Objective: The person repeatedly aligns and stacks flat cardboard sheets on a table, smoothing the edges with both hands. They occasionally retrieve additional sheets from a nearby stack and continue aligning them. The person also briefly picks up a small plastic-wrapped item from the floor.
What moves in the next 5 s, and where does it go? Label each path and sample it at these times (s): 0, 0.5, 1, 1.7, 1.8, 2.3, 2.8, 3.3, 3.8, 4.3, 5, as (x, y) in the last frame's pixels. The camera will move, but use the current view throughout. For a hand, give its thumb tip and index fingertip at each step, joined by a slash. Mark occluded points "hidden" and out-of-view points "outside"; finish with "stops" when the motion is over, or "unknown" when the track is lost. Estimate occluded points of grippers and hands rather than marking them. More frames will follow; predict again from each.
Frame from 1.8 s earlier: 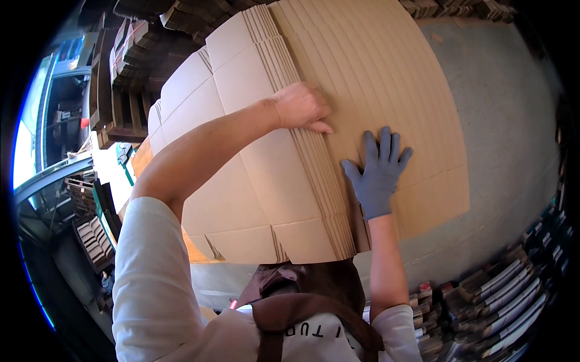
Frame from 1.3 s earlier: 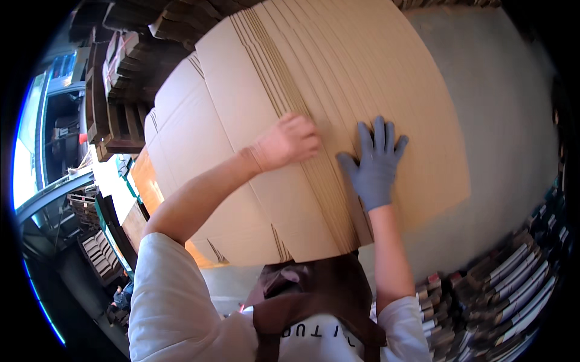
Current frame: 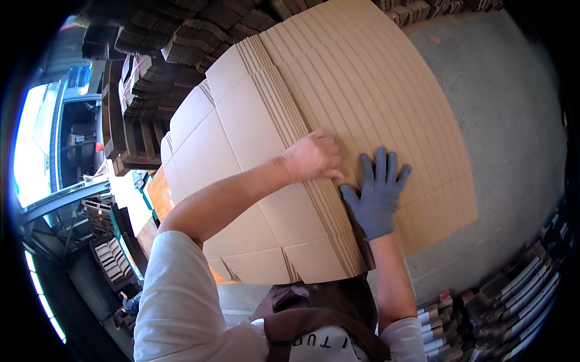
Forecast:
stack of flat brown cardboard sheets: (317, 152) (318, 160) (317, 162) (313, 156) (313, 157) (312, 164) (309, 158) (305, 154) (318, 164) (321, 166) (324, 165)
left hand: (339, 178)/(325, 165) (324, 165)/(321, 155) (325, 167)/(322, 159) (326, 174)/(323, 165) (325, 172)/(322, 163) (325, 172)/(319, 163) (324, 175)/(319, 167) (319, 180)/(313, 172) (315, 164)/(319, 153) (312, 166)/(315, 155) (315, 165)/(314, 156)
right hand: (346, 186)/(365, 158) (348, 183)/(365, 157) (345, 188)/(364, 160) (345, 190)/(366, 162) (347, 189)/(366, 161) (341, 192)/(358, 164) (341, 194)/(358, 165) (342, 195)/(360, 167) (359, 229)/(366, 222) (347, 237)/(353, 234) (348, 230)/(351, 231)

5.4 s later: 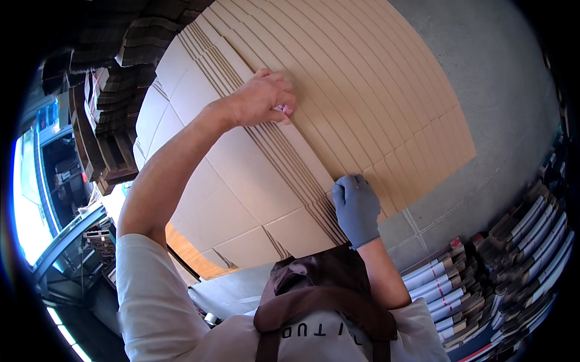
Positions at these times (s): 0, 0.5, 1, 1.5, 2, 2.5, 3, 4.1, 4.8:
stack of flat brown cardboard sheets: (295, 121) (289, 119) (284, 122) (287, 124) (280, 122) (279, 123) (279, 123) (293, 127) (298, 126)
left hand: (284, 122)/(281, 115) (284, 133)/(287, 118) (288, 124)/(290, 108) (287, 123)/(287, 107) (287, 124)/(287, 108) (287, 149)/(280, 139) (283, 157)/(279, 144) (277, 137)/(277, 123) (276, 134)/(273, 123)
right hand: (336, 185)/(341, 186) (336, 185)/(343, 186) (341, 183)/(346, 184) (364, 174)/(369, 166) (310, 155)/(318, 125) (308, 156)/(318, 124) unknown

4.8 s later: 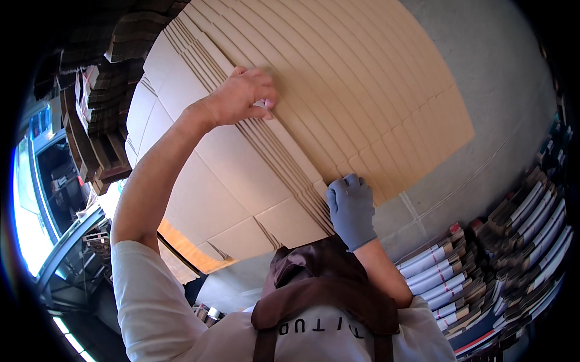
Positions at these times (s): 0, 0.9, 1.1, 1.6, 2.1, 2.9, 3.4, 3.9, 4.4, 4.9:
stack of flat brown cardboard sheets: (288, 109) (286, 109) (273, 103) (277, 109) (264, 101) (250, 102) (257, 104) stops
left hand: (266, 117)/(262, 107) (266, 114)/(264, 102) (270, 116)/(269, 105) (268, 114)/(267, 103) (271, 118)/(269, 104) (239, 74)/(231, 69) (245, 96)/(239, 90) (262, 123)/(256, 114) (262, 127)/(256, 117) (261, 129)/(254, 120)
right hand: (328, 190)/(334, 190) (328, 182)/(335, 182) (331, 185)/(337, 185) (341, 175)/(350, 166) (293, 136)/(297, 111) (299, 137)/(301, 111) (295, 140)/(300, 111) (293, 140)/(300, 110) (296, 141)/(303, 111) (298, 141)/(304, 111)

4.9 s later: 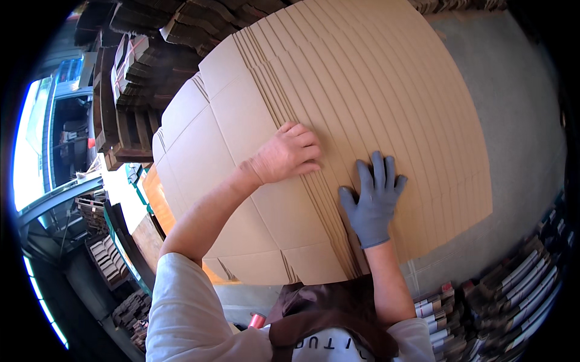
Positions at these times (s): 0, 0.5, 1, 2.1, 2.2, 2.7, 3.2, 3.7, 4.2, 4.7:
stack of flat brown cardboard sheets: (317, 145) (320, 150) (309, 147) (304, 144) (306, 146) (310, 147) (312, 145) (308, 145) (306, 144) (314, 156)
right hand: (345, 190)/(361, 164) (347, 188)/(363, 164) (335, 197)/(350, 170) (340, 196)/(355, 168) (340, 196)/(356, 169) (343, 190)/(358, 164) (335, 205)/(340, 199) (337, 197)/(342, 200) (337, 197)/(343, 200) (340, 205)/(348, 203)

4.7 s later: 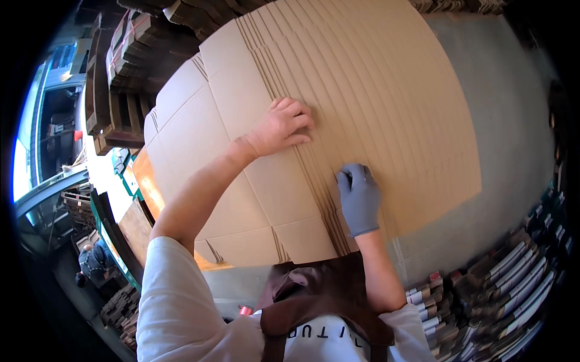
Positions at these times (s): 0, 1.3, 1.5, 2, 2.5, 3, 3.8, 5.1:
stack of flat brown cardboard sheets: (310, 129) (300, 128) (301, 130) (295, 123) (298, 126) (301, 140) (302, 142) (293, 126)
left hand: (306, 140)/(307, 128) (310, 149)/(303, 137) (308, 150)/(301, 139) (306, 152)/(300, 142) (305, 154)/(299, 143) (315, 200)/(315, 189) (312, 204)/(312, 191) (298, 180)/(298, 160)
right hand: (335, 178)/(342, 175) (325, 181)/(336, 157) (325, 180)/(336, 156) (329, 181)/(339, 157) (331, 181)/(341, 158) (333, 179)/(340, 155) (331, 179)/(338, 154) (318, 180)/(329, 153)

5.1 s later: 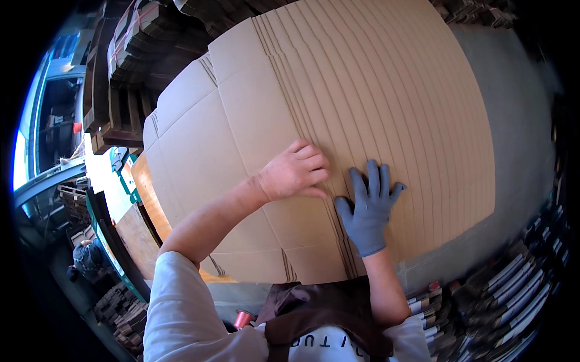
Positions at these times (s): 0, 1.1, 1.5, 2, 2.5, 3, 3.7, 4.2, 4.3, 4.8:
stack of flat brown cardboard sheets: (317, 140) (317, 146) (314, 144) (308, 141) (311, 145) (311, 152) (304, 144) (302, 144) (301, 144) (301, 153)
left hand: (320, 199)/(322, 178) (316, 201)/(316, 180) (316, 200)/(317, 179) (313, 200)/(308, 181) (310, 201)/(306, 182) unknown
right hand: (340, 198)/(354, 172) (341, 198)/(355, 171) (329, 200)/(345, 172) (330, 201)/(346, 172) (330, 200)/(345, 171) (329, 200)/(344, 171) (322, 205)/(336, 176) stops

